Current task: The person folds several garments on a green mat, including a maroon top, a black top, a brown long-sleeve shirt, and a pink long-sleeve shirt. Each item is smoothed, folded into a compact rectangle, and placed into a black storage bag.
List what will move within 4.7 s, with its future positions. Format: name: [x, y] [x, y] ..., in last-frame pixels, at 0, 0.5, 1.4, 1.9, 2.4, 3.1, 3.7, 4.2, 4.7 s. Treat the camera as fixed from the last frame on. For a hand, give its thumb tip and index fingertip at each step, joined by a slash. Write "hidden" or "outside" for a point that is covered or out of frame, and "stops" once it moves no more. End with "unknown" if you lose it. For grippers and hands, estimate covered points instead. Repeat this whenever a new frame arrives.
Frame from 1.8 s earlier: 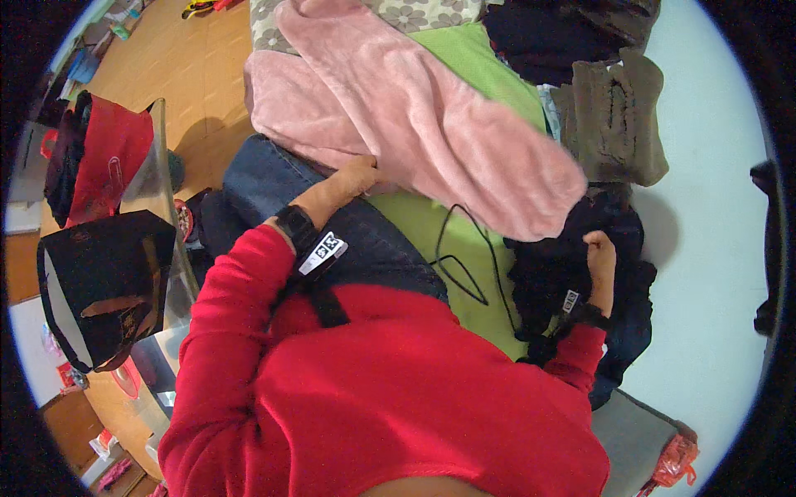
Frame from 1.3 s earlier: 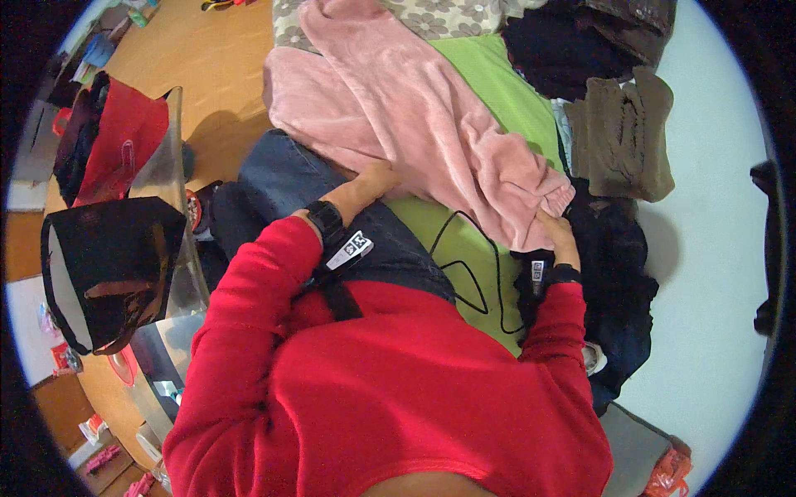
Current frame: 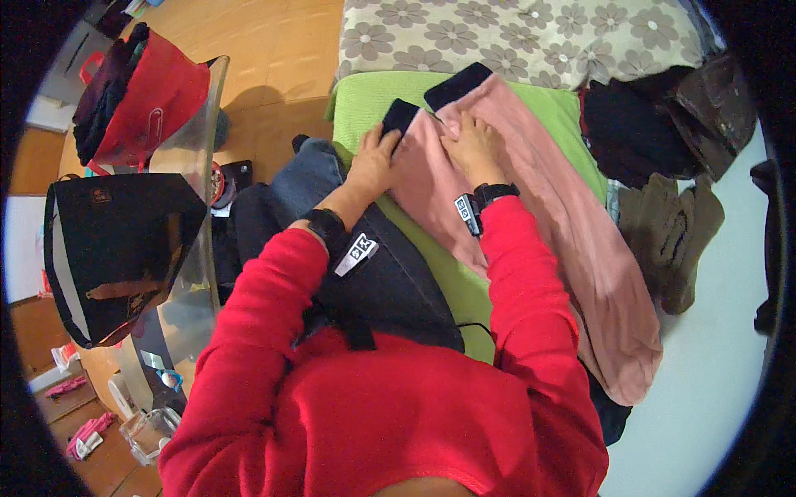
pink fleece pants with dark cuffs: [535, 205] [526, 214] [535, 240] [547, 257] [526, 237] [471, 141] [508, 204] [508, 201] [500, 200]
left hand: [400, 167]/[392, 135] [375, 128]/[367, 137] [389, 150]/[380, 137] [388, 134]/[395, 132] [357, 106]/[357, 103] outside [462, 154]/[470, 129] [454, 254]/[469, 244] [471, 264]/[479, 257]
right hand: [456, 130]/[465, 120] [498, 121]/[494, 124] [505, 339]/[506, 333] [579, 319]/[590, 307] [554, 322]/[563, 306] [508, 260]/[518, 230] [534, 300]/[547, 279] [556, 181]/[559, 177] [541, 153]/[545, 155]

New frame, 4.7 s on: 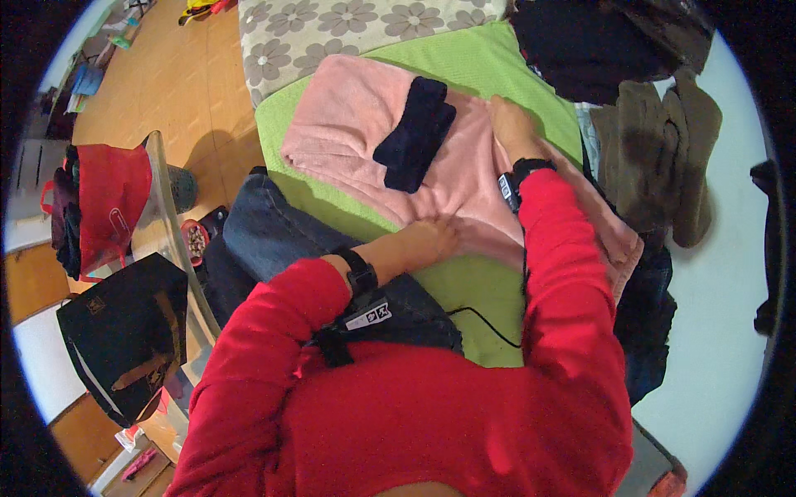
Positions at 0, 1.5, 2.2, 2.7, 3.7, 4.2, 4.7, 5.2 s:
pink fleece pants with dark cuffs: [460, 171] [434, 178] [435, 167] [478, 179] [428, 157] [426, 159] [426, 150] [421, 154]
left hand: [448, 250]/[455, 239] [312, 158]/[317, 145] [298, 133]/[291, 122] [319, 125]/[327, 123] [365, 161]/[369, 147] [417, 235]/[423, 226] [435, 225]/[452, 193] [428, 232]/[445, 199]
right hand: [491, 104]/[497, 105] [427, 144]/[416, 138] [448, 146]/[447, 141] [613, 270]/[621, 269] [582, 213]/[589, 208] [577, 209]/[579, 203] [551, 143]/[556, 135] [563, 146]/[575, 136]

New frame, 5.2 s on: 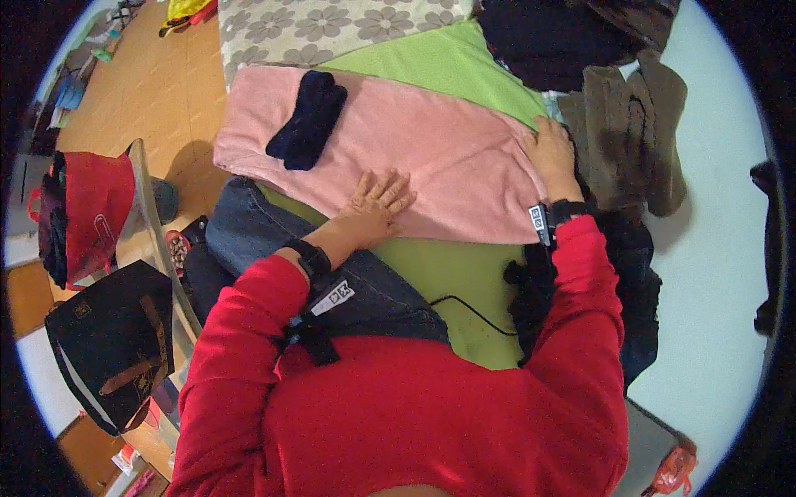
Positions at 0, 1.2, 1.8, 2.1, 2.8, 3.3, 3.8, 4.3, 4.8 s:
pink fleece pants with dark cuffs: [388, 152] [394, 168] [378, 164] [373, 180] [374, 179] [442, 186] [451, 199] [389, 174] [385, 176]
left hand: [399, 227]/[413, 194] [358, 148]/[330, 118] [349, 143]/[326, 113] [363, 164]/[336, 127] [375, 162]/[343, 130] [416, 170]/[400, 152] [468, 218]/[467, 180] [390, 273]/[386, 263] [369, 213]/[352, 175]
right hand: [529, 135]/[541, 124] [524, 162]/[518, 141] [434, 175]/[436, 140] [409, 192]/[407, 153] [492, 192]/[493, 186] [560, 203]/[553, 188] [552, 192]/[549, 167] [337, 167]/[335, 145] [397, 162]/[386, 128]

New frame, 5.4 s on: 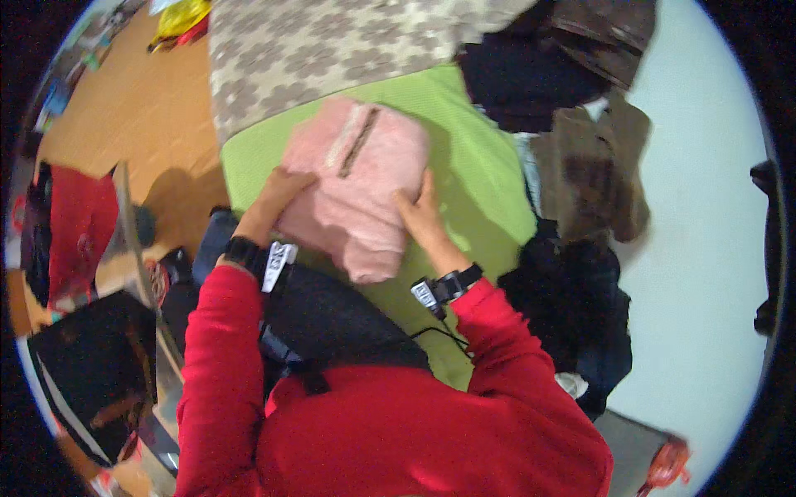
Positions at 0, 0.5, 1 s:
pink fleece pants with dark cuffs: [354, 184] [378, 176] [669, 140]
left hand: [313, 179]/[301, 174] [350, 168]/[335, 152] [660, 156]/[648, 155]
right hand: [393, 191]/[418, 174] [427, 189]/[411, 189] [701, 146]/[706, 132]

